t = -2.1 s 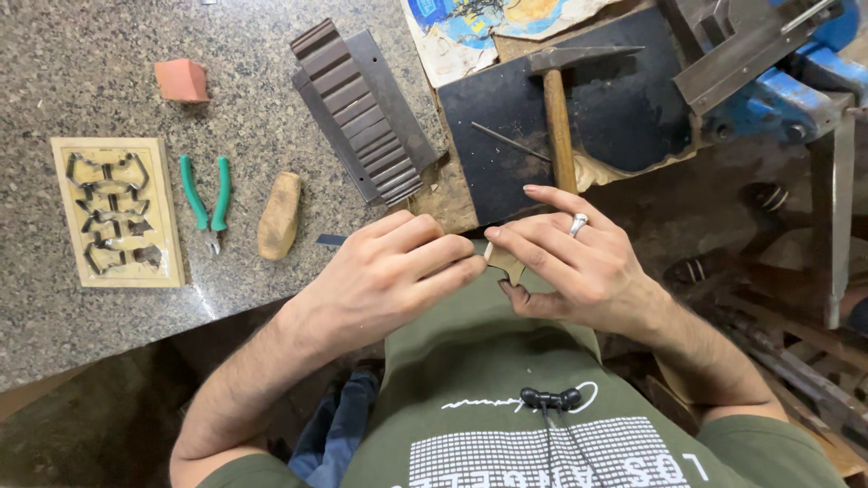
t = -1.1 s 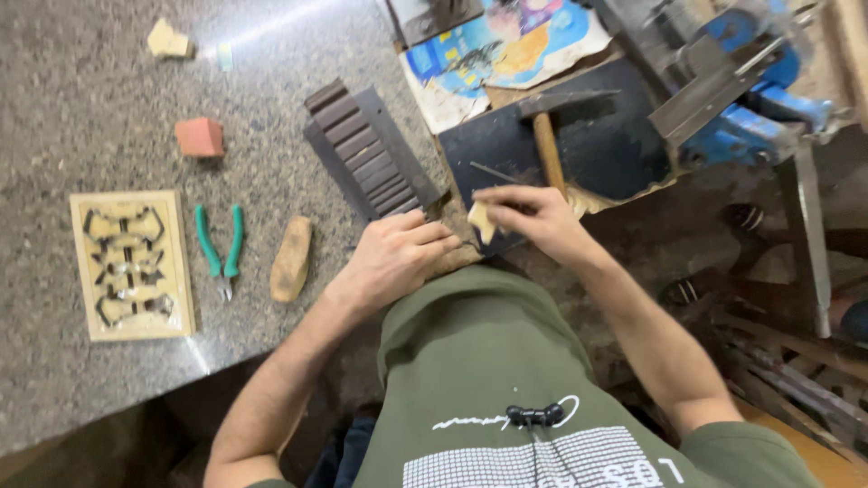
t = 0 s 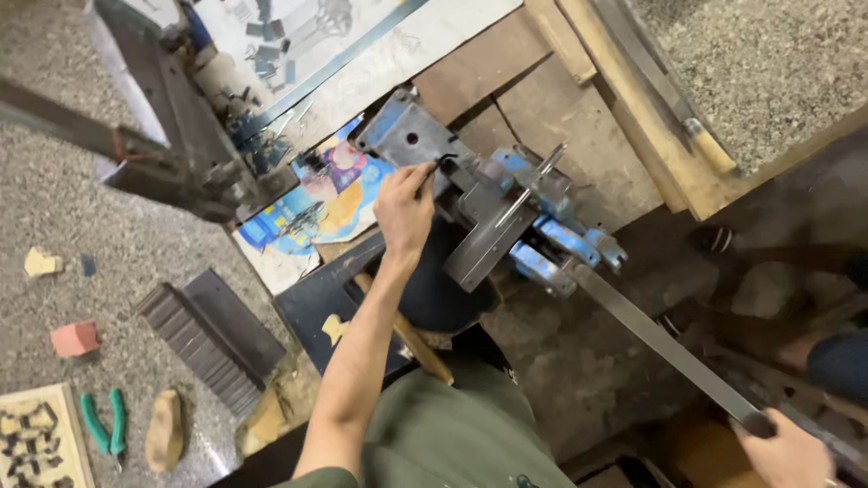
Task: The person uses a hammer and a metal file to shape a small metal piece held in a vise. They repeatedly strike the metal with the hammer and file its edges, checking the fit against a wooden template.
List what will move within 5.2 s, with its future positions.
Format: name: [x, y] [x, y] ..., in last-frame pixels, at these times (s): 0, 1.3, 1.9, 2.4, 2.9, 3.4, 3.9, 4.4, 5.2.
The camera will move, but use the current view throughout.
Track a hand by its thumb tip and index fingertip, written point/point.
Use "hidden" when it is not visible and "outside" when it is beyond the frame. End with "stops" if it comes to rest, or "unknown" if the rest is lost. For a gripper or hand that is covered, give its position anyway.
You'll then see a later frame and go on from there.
bent blue steel strip: [442, 160] [446, 171] [454, 167] [395, 262] [312, 395] [242, 396] [216, 344] [211, 375] [170, 379]
small wooden template: [334, 328] [334, 328] [334, 328] [334, 328] [334, 328] [334, 328] [311, 330] [268, 392] [225, 410]
long steel bender lever: [667, 347] [656, 349] [688, 360] [642, 351] [618, 353] stops
left hand: [431, 182]/[430, 171] [439, 183]/[441, 174] [438, 179]/[446, 171] [406, 187]/[410, 183] [274, 382]/[275, 381] [245, 404]/[253, 374] [218, 409]/[221, 376] [201, 444]/[203, 400] [173, 444]/[179, 401]
right hand: [735, 423]/[756, 415] [717, 402]/[723, 394] [747, 415]/[760, 400] [674, 414]/[701, 399] [328, 410]/[315, 391] [239, 429]/[228, 417] [293, 348]/[305, 327] [242, 421]/[240, 399] [209, 444]/[179, 429]

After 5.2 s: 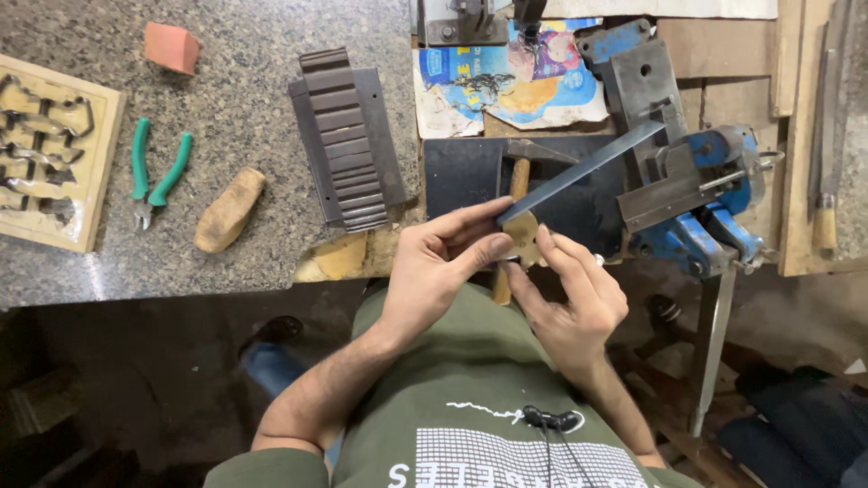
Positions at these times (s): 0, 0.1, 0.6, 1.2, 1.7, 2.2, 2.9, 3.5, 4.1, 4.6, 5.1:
bent blue steel strip: [570, 176] [587, 171] [613, 188] [643, 234] [635, 232] [630, 215] [501, 183] [714, 211] [714, 129] [702, 128] [702, 121]
small wooden template: [522, 237] [534, 237] [550, 245] [552, 268] [553, 263] [559, 252] [495, 211] stops
long steel bender lever: [713, 346] [713, 346] [713, 346] [713, 346] [713, 346] [713, 346] [713, 346] [713, 346] [646, 370] [645, 363] [651, 369]
left hand: [504, 242]/[509, 201] [505, 243]/[514, 197] [516, 269]/[520, 222] [521, 283]/[534, 240] [517, 274]/[537, 232] [526, 273]/[534, 225] [478, 230]/[475, 205] [658, 240]/[673, 223] [673, 151]/[691, 139] [664, 147]/[685, 138] [659, 147]/[683, 138]
right hand: [516, 261]/[548, 231] [521, 258]/[555, 227] [539, 275]/[582, 239] [549, 290]/[568, 265] [546, 283]/[562, 263] [550, 276]/[565, 251] [519, 215]/[553, 177] [710, 291]/[754, 275] [677, 426]/[686, 433] [671, 402]/[677, 408] [681, 417]/[684, 418]

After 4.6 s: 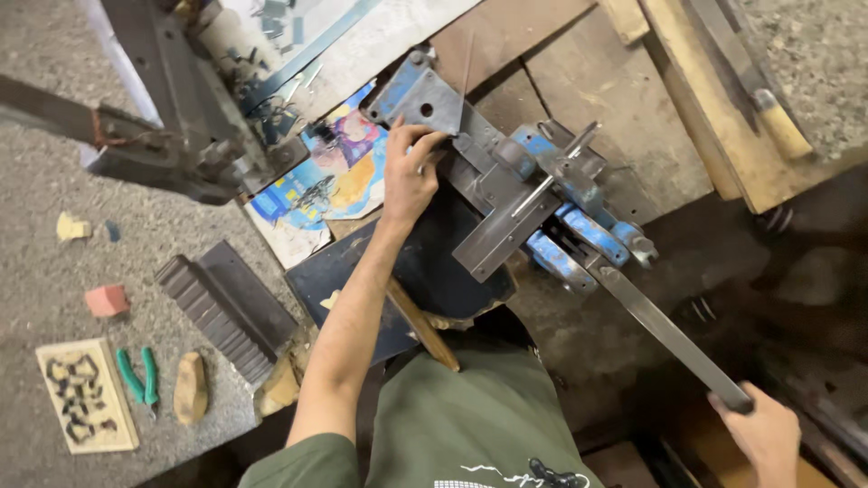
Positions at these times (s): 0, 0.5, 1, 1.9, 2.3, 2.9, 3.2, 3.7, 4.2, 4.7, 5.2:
bent blue steel strip: [462, 102] [454, 96] [453, 101] [275, 322] [194, 373] [185, 315] [178, 332] [131, 385] [82, 429] [85, 427] [97, 427]
small wooden template: [331, 300] [331, 300] [331, 300] [331, 300] [331, 300] [332, 279] [257, 321] [238, 359] [237, 358] [232, 376] [233, 391]
long steel bender lever: [673, 336] [685, 342] [690, 346] [627, 366] stops
left hand: [435, 149]/[440, 131] [431, 151]/[438, 134] [436, 154]/[437, 137] [227, 353]/[254, 323] [190, 397]/[195, 363] [171, 358]/[176, 326] [171, 379]/[172, 341] [150, 430]/[115, 401] [127, 449]/[53, 433] [127, 455]/[64, 444] [133, 454]/[84, 452]
right hand: [710, 387]/[733, 389] [734, 403]/[750, 400] [744, 439]/[765, 421] [546, 408]/[576, 394] [212, 372]/[168, 363] [294, 300]/[306, 282] [213, 368]/[212, 331] [185, 410]/[184, 391] [179, 412]/[182, 398] [163, 432]/[169, 408] [158, 450]/[166, 419]

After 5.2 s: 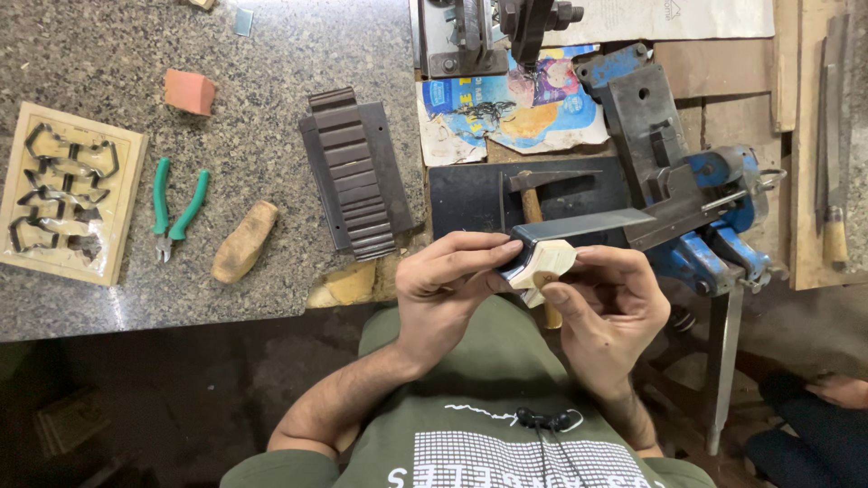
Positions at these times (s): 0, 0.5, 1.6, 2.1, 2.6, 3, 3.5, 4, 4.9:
bent blue steel strip: [570, 226] [586, 240] [570, 240] [551, 224] [520, 179] [693, 207] [684, 141] [672, 143] [668, 151]
small wooden template: [544, 266] [543, 275] [541, 273] [529, 264] [505, 233] [500, 229] [494, 225] stops
long steel bender lever: [726, 369] [726, 369] [726, 369] [726, 369] [726, 369] [726, 369] [643, 364] [625, 401] [617, 402]
left hand: [505, 278]/[510, 250] [504, 287]/[505, 236] [502, 291]/[509, 253] [496, 280]/[493, 224] [493, 250]/[497, 165] [637, 245]/[676, 213] [659, 155]/[672, 143] [651, 149]/[663, 140] [647, 150]/[659, 145]
right hand: [553, 281]/[583, 253] [547, 290]/[585, 260] [544, 290]/[576, 268] [541, 280]/[564, 260] [521, 229]/[532, 214] [698, 220]/[672, 218] [667, 403]/[672, 407] [677, 459]/[689, 468] [676, 464]/[685, 461]

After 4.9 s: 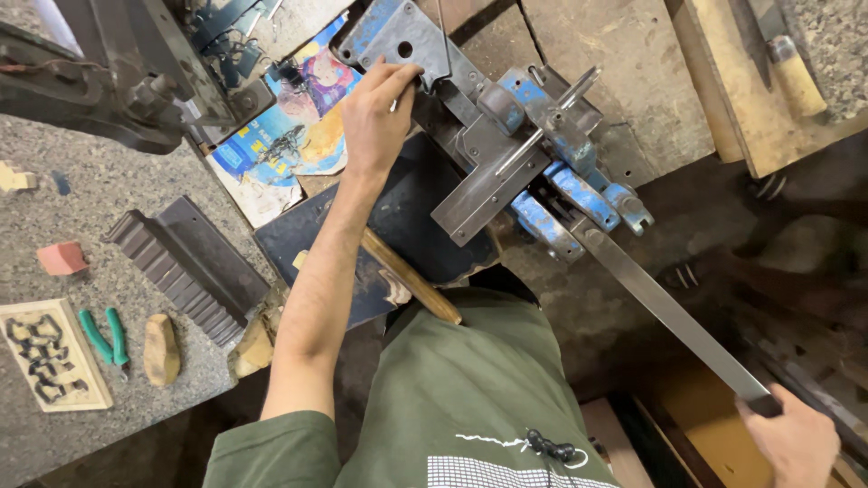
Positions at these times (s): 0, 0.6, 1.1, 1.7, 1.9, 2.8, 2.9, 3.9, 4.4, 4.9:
bent blue steel strip: [446, 57] [456, 56] [441, 59] [441, 68] [407, 62] [147, 350] [155, 313] [129, 341] [144, 364] [93, 401]
small wooden template: [300, 259] [300, 259] [300, 259] [300, 259] [300, 259] [300, 259] [300, 259] [155, 359] [173, 380] [142, 391]
long steel bender lever: [675, 317] [667, 307] [673, 313] [685, 304] [668, 295] [404, 458] stops
left hand: [412, 81]/[417, 67] [415, 75]/[420, 62] [411, 83]/[415, 69] [409, 79]/[411, 63] [392, 107]/[390, 87] [166, 372]/[149, 342] [155, 345]/[145, 320] [148, 372]/[130, 356] [153, 381]/[132, 382] [125, 423]/[90, 410]
right hand: [740, 399]/[768, 391] [715, 381]/[730, 388] [721, 386]/[733, 391] [730, 384]/[746, 384] [695, 366]/[716, 366] [166, 355]/[114, 348] [165, 349]/[130, 343] [154, 373]/[150, 350] [176, 392]/[174, 375] [151, 409]/[151, 397]

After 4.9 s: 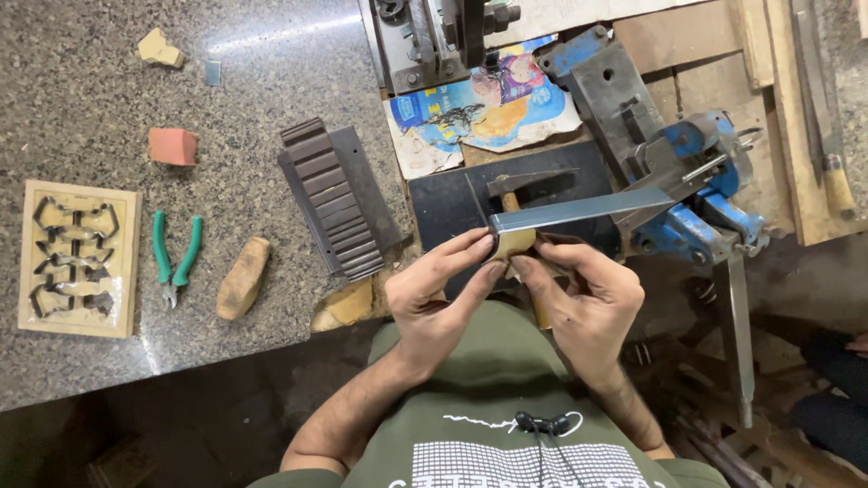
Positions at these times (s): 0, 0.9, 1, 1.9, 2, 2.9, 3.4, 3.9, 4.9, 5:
bent blue steel strip: [570, 210] [567, 208] [567, 212] [505, 185] [494, 197] outside outside outside outside outside
small wooden template: [513, 245] [509, 236] [511, 240] [486, 221] [479, 227] [497, 214] stops
hammer with wooden handle: [523, 244] [523, 244] [523, 244] hidden hidden [551, 226] [644, 71] outside [641, 44] [606, 17]
left hand: [498, 271]/[486, 241] [482, 263]/[487, 219] [488, 263]/[492, 221] [460, 240]/[451, 198] [458, 241]/[452, 206] outside outside outside outside outside
right hand: [525, 263]/[537, 248] [527, 250]/[538, 233] [531, 255]/[543, 240] [501, 231]/[507, 209] [494, 232]/[496, 214] [539, 221]/[542, 191] [595, 97]/[665, 32] outside outside [565, 0]/outside

